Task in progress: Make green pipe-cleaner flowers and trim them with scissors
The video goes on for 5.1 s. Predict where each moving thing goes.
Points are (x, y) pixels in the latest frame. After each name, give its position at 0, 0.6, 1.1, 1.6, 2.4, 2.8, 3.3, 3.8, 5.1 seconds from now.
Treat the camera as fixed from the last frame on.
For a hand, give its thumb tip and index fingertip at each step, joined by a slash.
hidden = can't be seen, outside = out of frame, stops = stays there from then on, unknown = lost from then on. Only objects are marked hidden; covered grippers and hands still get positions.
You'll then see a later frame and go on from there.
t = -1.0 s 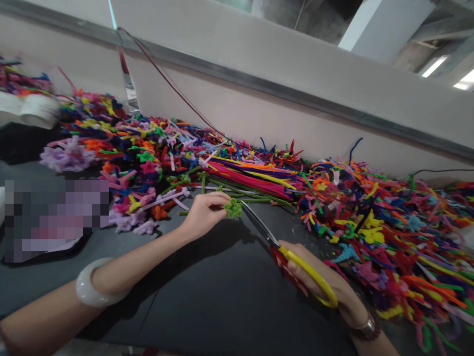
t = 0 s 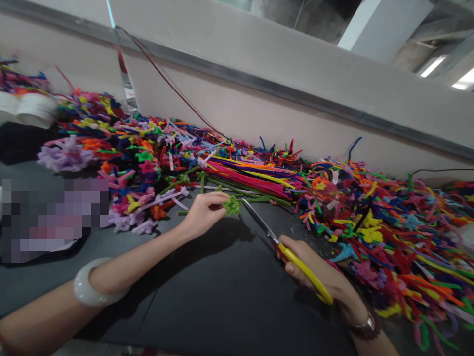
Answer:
right hand: (280, 265)/(281, 259) (281, 268)/(286, 265) (282, 265)/(287, 263) (290, 267)/(282, 265) (291, 267)/(280, 263) (287, 272)/(287, 266) (284, 270)/(288, 265) (285, 271)/(284, 263) (291, 276)/(285, 261)

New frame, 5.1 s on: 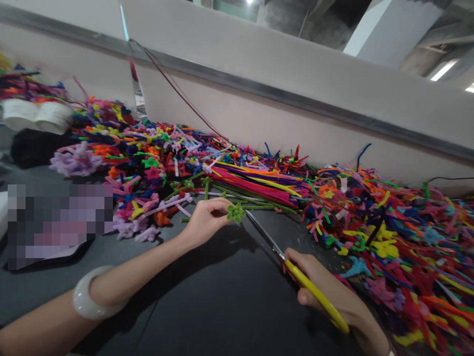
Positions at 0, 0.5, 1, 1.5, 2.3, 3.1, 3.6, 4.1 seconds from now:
left hand: (234, 214)/(234, 219) (237, 216)/(235, 220) (235, 215)/(233, 221) (241, 211)/(243, 212) (233, 218)/(228, 229) (231, 219)/(233, 231) stops
right hand: (300, 298)/(292, 277) (284, 298)/(290, 275) (286, 290)/(290, 272) (302, 298)/(288, 284) (301, 310)/(291, 289) (294, 301)/(290, 289) (295, 298)/(287, 288) (291, 297)/(283, 286)

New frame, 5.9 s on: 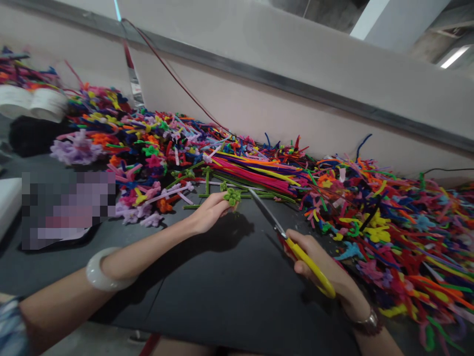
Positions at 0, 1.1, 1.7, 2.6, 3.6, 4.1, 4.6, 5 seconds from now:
green pipe-cleaner flower: (233, 198) (232, 188) (237, 199) (238, 199) (241, 208) stops
scissors with yellow and red handles: hidden (281, 227) (284, 233) (289, 247) stops
left hand: (232, 202)/(233, 211) (235, 193)/(240, 196) (229, 203)/(236, 204) (235, 203)/(236, 207) (235, 210)/(236, 214) stops

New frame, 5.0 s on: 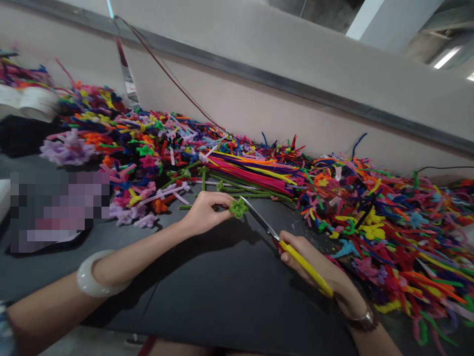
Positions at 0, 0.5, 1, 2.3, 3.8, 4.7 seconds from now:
green pipe-cleaner flower: (238, 208) (235, 198) (234, 194) (232, 197) (229, 200) (228, 199)
scissors with yellow and red handles: (284, 246) (288, 240) (286, 245) (288, 236) (280, 245) (280, 246)
left hand: (235, 210)/(234, 215) (237, 202)/(239, 202) (233, 199)/(235, 206) (235, 199)/(243, 199) (224, 201)/(233, 204) (222, 203)/(232, 200)
right hand: (276, 252)/(286, 257) (288, 251)/(286, 249) (283, 256)/(284, 257) (291, 247)/(284, 247) (275, 260)/(285, 253) (273, 261)/(284, 253)

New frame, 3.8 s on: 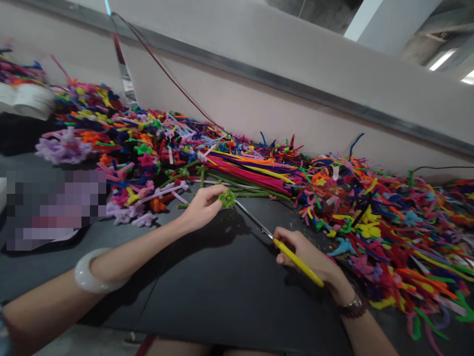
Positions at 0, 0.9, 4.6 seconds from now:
scissors with yellow and red handles: (278, 243) (278, 244) (290, 231)
left hand: (222, 200)/(232, 203) (220, 201)/(230, 199) (228, 207)/(226, 215)
right hand: (272, 258)/(282, 251) (271, 258)/(282, 251) (298, 251)/(275, 231)

